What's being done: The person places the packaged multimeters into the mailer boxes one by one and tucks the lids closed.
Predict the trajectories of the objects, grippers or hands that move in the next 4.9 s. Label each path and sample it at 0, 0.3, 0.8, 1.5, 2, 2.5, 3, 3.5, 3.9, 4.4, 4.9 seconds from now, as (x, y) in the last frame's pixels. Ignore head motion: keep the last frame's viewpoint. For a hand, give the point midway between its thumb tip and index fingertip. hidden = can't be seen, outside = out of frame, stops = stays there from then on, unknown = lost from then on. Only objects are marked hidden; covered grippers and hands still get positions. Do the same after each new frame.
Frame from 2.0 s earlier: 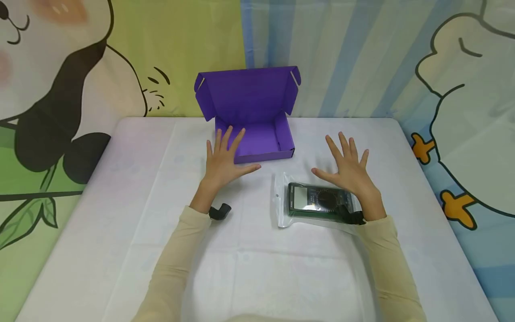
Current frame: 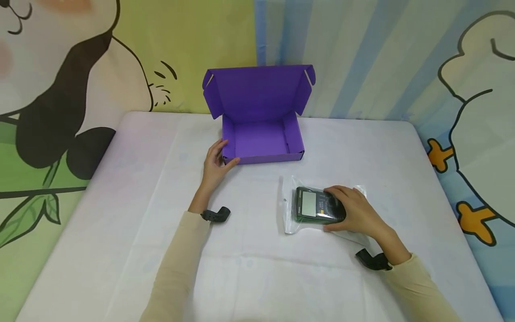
multimeter in plastic pouch: (325, 207) (326, 206) (326, 206) (334, 190) (328, 169) (311, 160) (303, 153) (297, 148) (289, 143) (279, 139) (271, 140)
right hand: (323, 210) (323, 210) (326, 209) (333, 191) (330, 168) (313, 157) (305, 151) (297, 147) (290, 141) (278, 138) (268, 139)

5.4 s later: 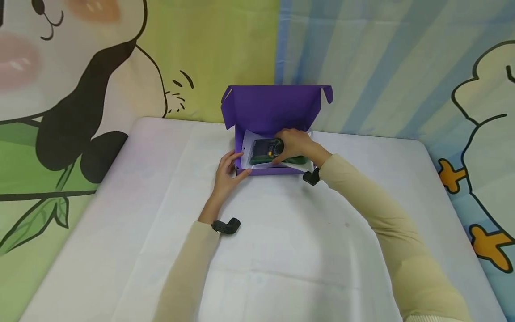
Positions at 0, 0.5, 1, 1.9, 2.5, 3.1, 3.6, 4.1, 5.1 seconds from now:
purple cardboard mailer box: (274, 127) (275, 130) (274, 132) (274, 133) (274, 135) (273, 135) (272, 139) (273, 140) (272, 145)

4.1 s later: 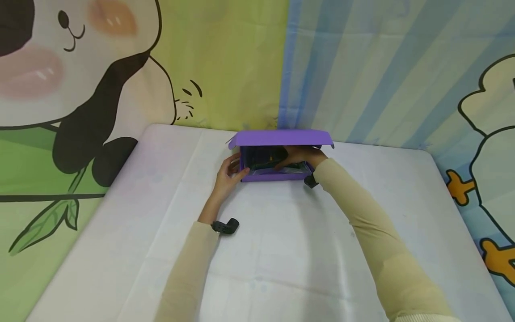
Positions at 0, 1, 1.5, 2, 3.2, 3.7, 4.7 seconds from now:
multimeter in plastic pouch: (276, 158) (275, 164) (279, 165) (286, 163) stops
left hand: (242, 162) (242, 164) (241, 163) (233, 158) (226, 141) (231, 140) (238, 137)
right hand: (271, 153) (278, 158) (281, 161) (298, 171) (320, 148) (319, 142) (321, 139)

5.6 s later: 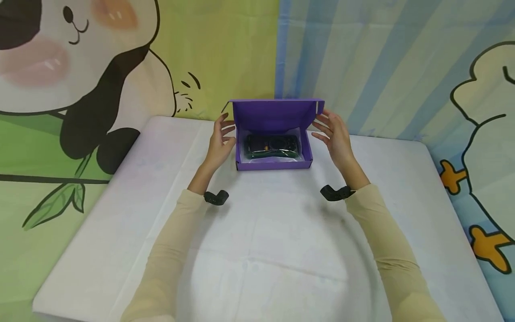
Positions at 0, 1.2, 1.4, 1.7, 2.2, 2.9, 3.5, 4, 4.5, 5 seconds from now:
purple cardboard mailer box: (274, 132) (274, 135) (274, 137) (274, 138) (274, 140) (273, 143) stops
left hand: (228, 125) (231, 112) (232, 115) (232, 120) (230, 126) (231, 136) (231, 144) (232, 150) (232, 157) (233, 160)
right hand: (325, 110) (325, 112) (320, 112) (318, 116) (319, 122) (317, 132) (317, 139) (316, 146) (314, 153) (314, 156)

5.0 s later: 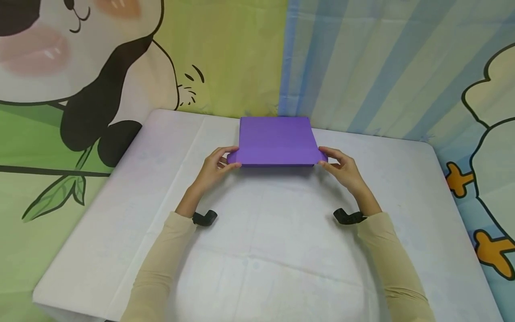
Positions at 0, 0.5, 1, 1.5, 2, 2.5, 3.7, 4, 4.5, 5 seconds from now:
left hand: (236, 157) (236, 161) (238, 165) (239, 168) (239, 170) (239, 168) (238, 168) (238, 168) (238, 163) (239, 162)
right hand: (319, 155) (316, 160) (316, 161) (316, 163) (316, 166) (315, 168) (314, 177) (315, 171) (312, 163) (311, 165)

